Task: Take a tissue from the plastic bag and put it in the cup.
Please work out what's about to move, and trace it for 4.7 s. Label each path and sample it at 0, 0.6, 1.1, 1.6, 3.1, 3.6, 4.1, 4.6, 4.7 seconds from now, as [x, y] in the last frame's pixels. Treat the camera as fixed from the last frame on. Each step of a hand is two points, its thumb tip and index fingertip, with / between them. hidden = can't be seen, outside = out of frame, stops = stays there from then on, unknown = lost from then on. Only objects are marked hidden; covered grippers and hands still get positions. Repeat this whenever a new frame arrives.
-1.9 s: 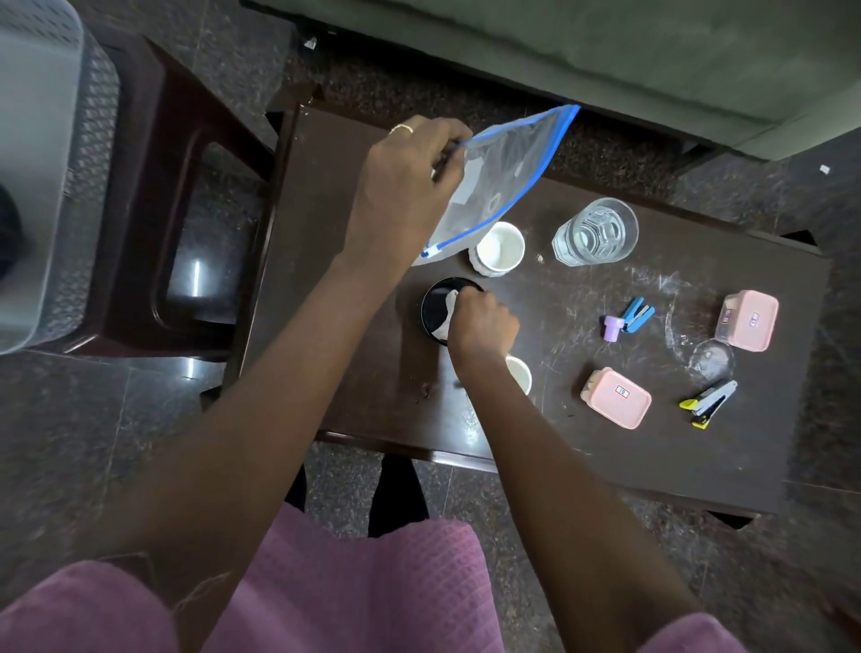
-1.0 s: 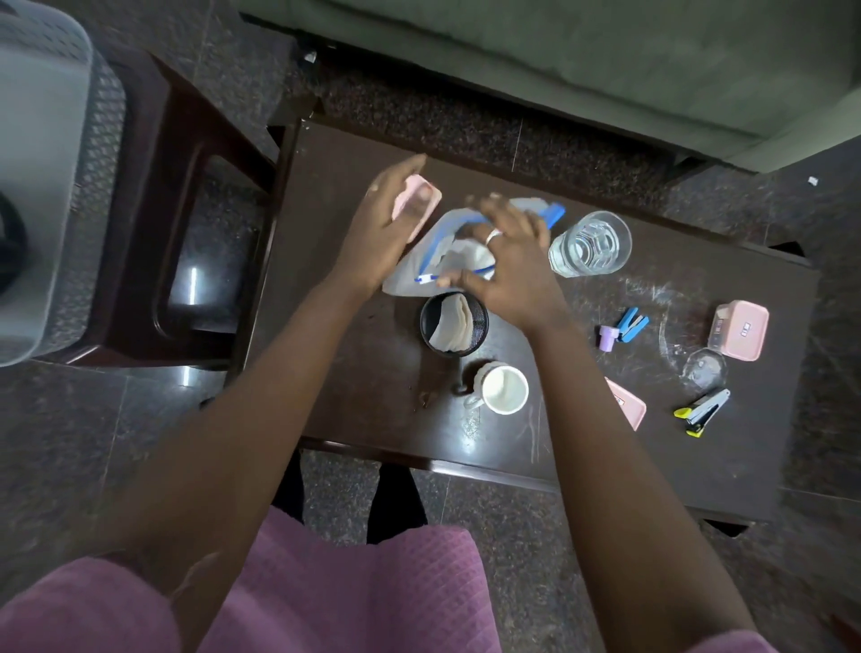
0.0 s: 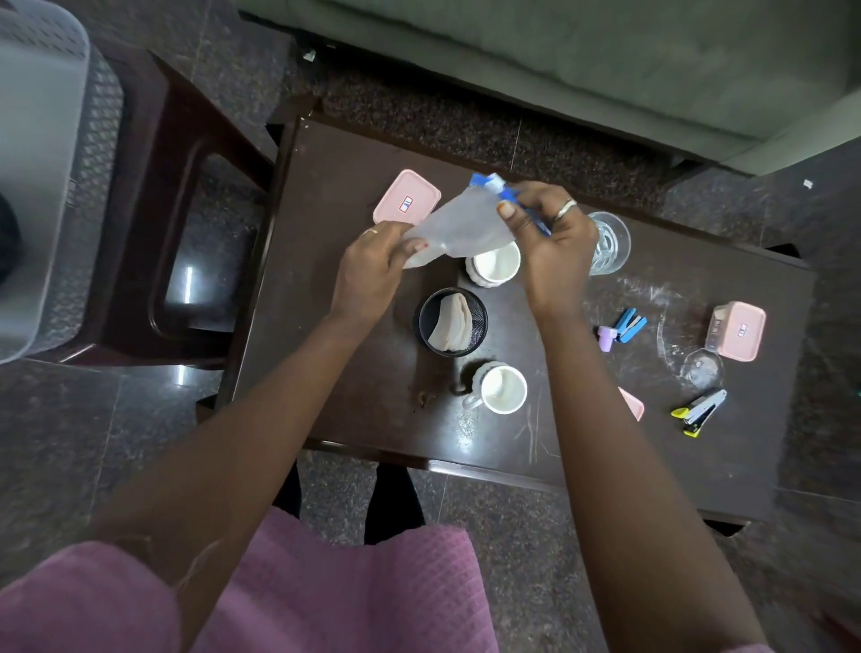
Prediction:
clear zip bag with blue seal: [468, 222] [452, 223] [469, 139] [526, 181] [461, 279] [435, 304] [435, 293] [418, 251] [414, 243]
left hand: [419, 239]/[406, 236] [436, 176]/[436, 163] [350, 148]/[330, 147] [434, 216]/[453, 243] [427, 167]/[429, 160] [413, 176]/[427, 170] [391, 199]/[412, 179] [336, 137]/[352, 141] [326, 123]/[343, 128]
right hand: [501, 206]/[505, 209] [464, 202]/[479, 188] [546, 178]/[543, 177] [554, 191]/[554, 186] [515, 248]/[519, 219] [427, 177]/[429, 166] [446, 203]/[447, 203] [508, 230]/[520, 224] [487, 248]/[511, 224]

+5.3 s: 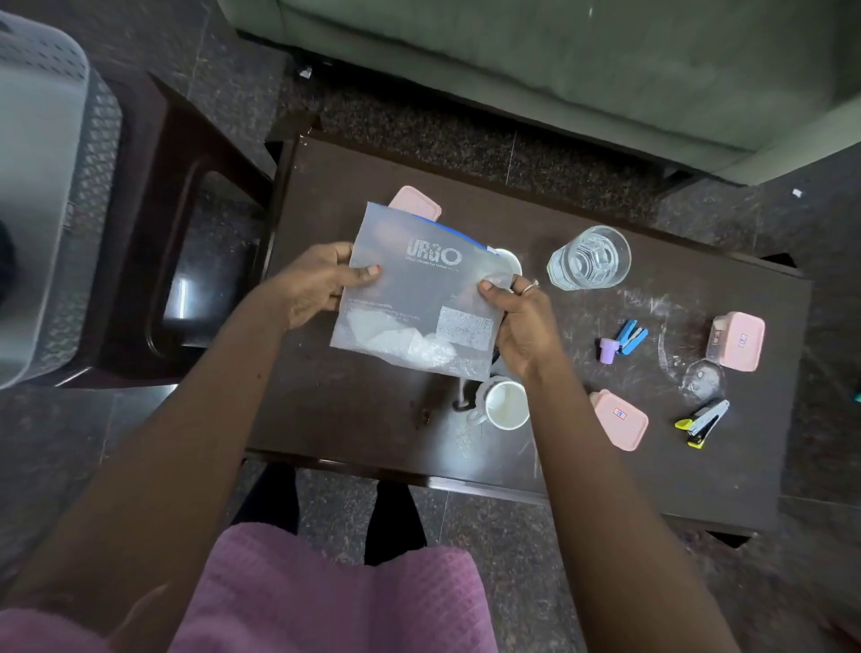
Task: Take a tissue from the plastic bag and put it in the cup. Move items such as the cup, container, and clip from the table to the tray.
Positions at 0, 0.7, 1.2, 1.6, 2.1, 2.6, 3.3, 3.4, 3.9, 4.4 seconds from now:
clear zip bag with blue seal: [424, 294] [416, 334] [327, 370] [341, 362] [328, 356] stops
folded white tissue: [469, 340] [469, 340] [469, 340] [469, 340] [463, 336] [678, 320] [628, 263] [624, 262] [619, 262] [636, 261]
black mesh cup: [474, 343] [474, 343] [474, 343] [474, 343] [473, 328] [695, 321] [637, 260] [634, 258] [627, 257] [634, 262]
left hand: [380, 273]/[385, 265] [347, 303]/[365, 300] [297, 346]/[312, 309] [298, 333]/[309, 290] [393, 269]/[406, 233] [611, 310]/[595, 216] [588, 276]/[569, 203] [587, 276]/[569, 203] [592, 276]/[568, 205] [557, 293]/[527, 216]
right hand: [477, 288]/[480, 277] [482, 336]/[474, 321] [385, 385]/[372, 370] [404, 383]/[409, 375] [439, 352]/[480, 293] [649, 350]/[699, 284] [610, 288]/[642, 227] [606, 287]/[640, 225] [601, 286]/[638, 223] [591, 301]/[621, 247]

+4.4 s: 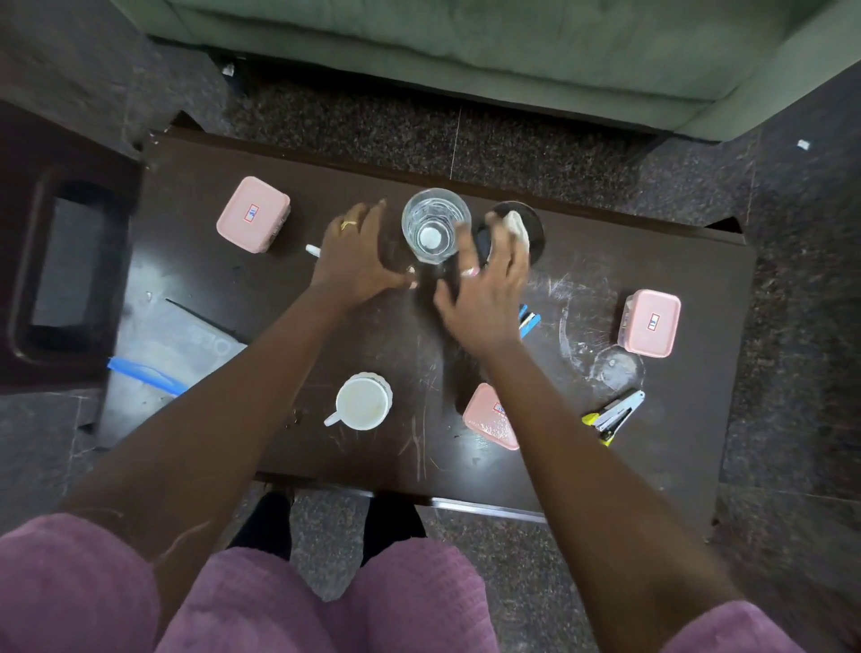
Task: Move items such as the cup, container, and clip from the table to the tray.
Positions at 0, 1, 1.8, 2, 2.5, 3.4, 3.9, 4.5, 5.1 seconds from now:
white mug: [320, 253] [319, 270] outside outside outside outside stops
white mug: [363, 401] [336, 354] outside outside outside outside stops
pink lidded container: [253, 214] [253, 214] [253, 214] [253, 214] [253, 214] [253, 214] [253, 214] [279, 219] [273, 281]
pink lidded container: [490, 416] [490, 416] [490, 416] [490, 416] [490, 416] [490, 416] [490, 416] [485, 406] [384, 353]
left hand: [415, 280]/[377, 198] [329, 293]/[305, 242] outside outside outside outside [194, 248]/[176, 210] [300, 250]/[246, 198] [297, 307]/[255, 262]
right hand: [441, 287]/[461, 224] [329, 378]/[322, 322] outside outside outside outside [246, 271]/[255, 257] [462, 426]/[491, 362] [377, 378]/[408, 334]

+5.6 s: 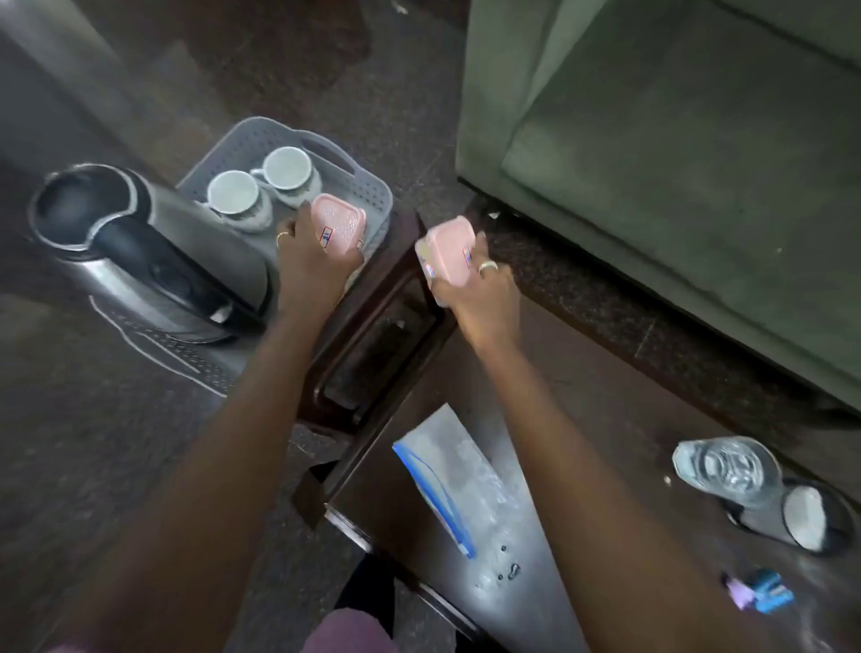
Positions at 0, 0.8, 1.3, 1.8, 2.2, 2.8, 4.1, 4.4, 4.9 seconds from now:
pink lidded container: [335, 226] [290, 215] [280, 227] stops
pink lidded container: [448, 253] [333, 202] [347, 205] stops
pink lidded container: outside outside outside outside outside outside [482, 360] [367, 227] [308, 251]
grey and yellow stapler: outside outside outside outside outside outside [412, 310] [302, 253] [282, 291]
left hand: [356, 249]/[310, 204] [288, 227]/[271, 202] [403, 267]/[406, 234] [687, 550]/[706, 532] outside outside [412, 336]/[403, 310] [307, 273]/[298, 251] [314, 297]/[302, 288]
right hand: [433, 278]/[482, 232] [350, 215]/[355, 197] [434, 274]/[439, 263] [689, 558]/[696, 543] outside outside [480, 396]/[499, 333] [384, 256]/[377, 198] [333, 243]/[292, 219]

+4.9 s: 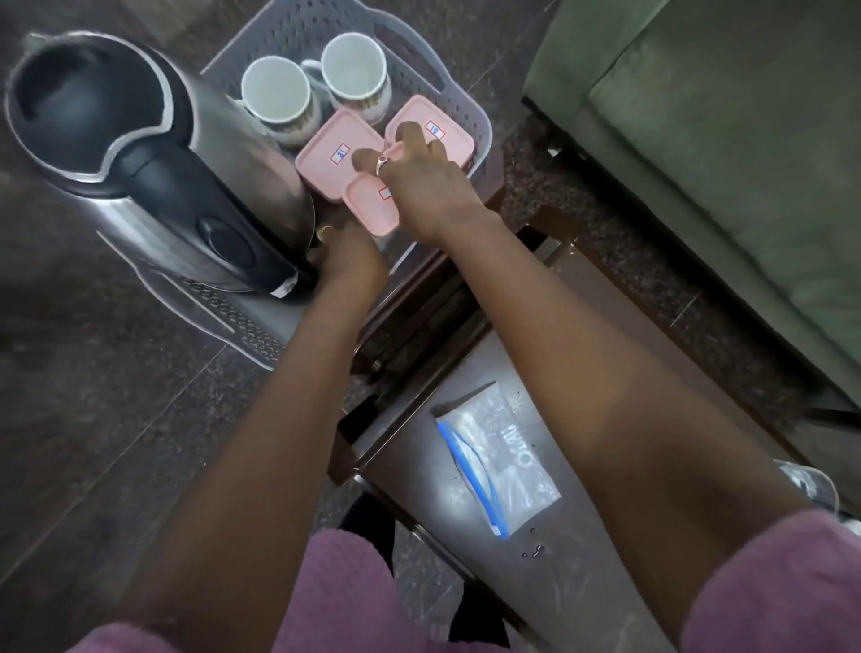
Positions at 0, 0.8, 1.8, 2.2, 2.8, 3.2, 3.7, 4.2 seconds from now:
grey and yellow stapler: [346, 247] [301, 315] hidden hidden [302, 303] stops
small blue stapler: [773, 594] [773, 594] [773, 594] [765, 606] [569, 447] [402, 274] [341, 262] [334, 240]
small purple clip: [744, 593] [744, 593] [736, 596] [732, 598] [545, 429] [374, 278] [354, 291] [333, 304]
left hand: [374, 252]/[356, 235] [368, 262]/[356, 246] [760, 632]/[759, 591] [730, 604]/[728, 601] [540, 449]/[554, 421] [370, 314]/[365, 273] [340, 283]/[340, 288] [378, 348]/[380, 307]
right hand: [411, 190]/[361, 148] [461, 199]/[435, 177] [766, 635]/[776, 604] [734, 601]/[746, 595] [570, 471]/[573, 443] [407, 293]/[415, 267] [348, 243]/[358, 256] [519, 354]/[507, 339]

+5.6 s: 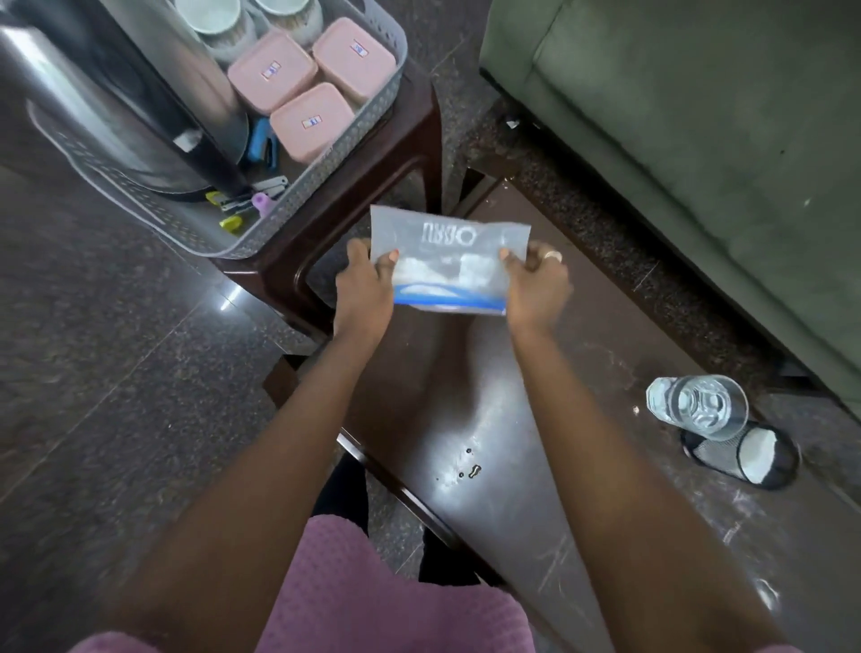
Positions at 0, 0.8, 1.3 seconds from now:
clear zip bag with blue seal: [449, 261] [308, 75] [306, 65]
left hand: [388, 251]/[373, 252] [311, 136]/[275, 106] [326, 129]/[279, 104]
right hand: [507, 251]/[521, 250] [353, 40]/outside [354, 46]/[365, 18]

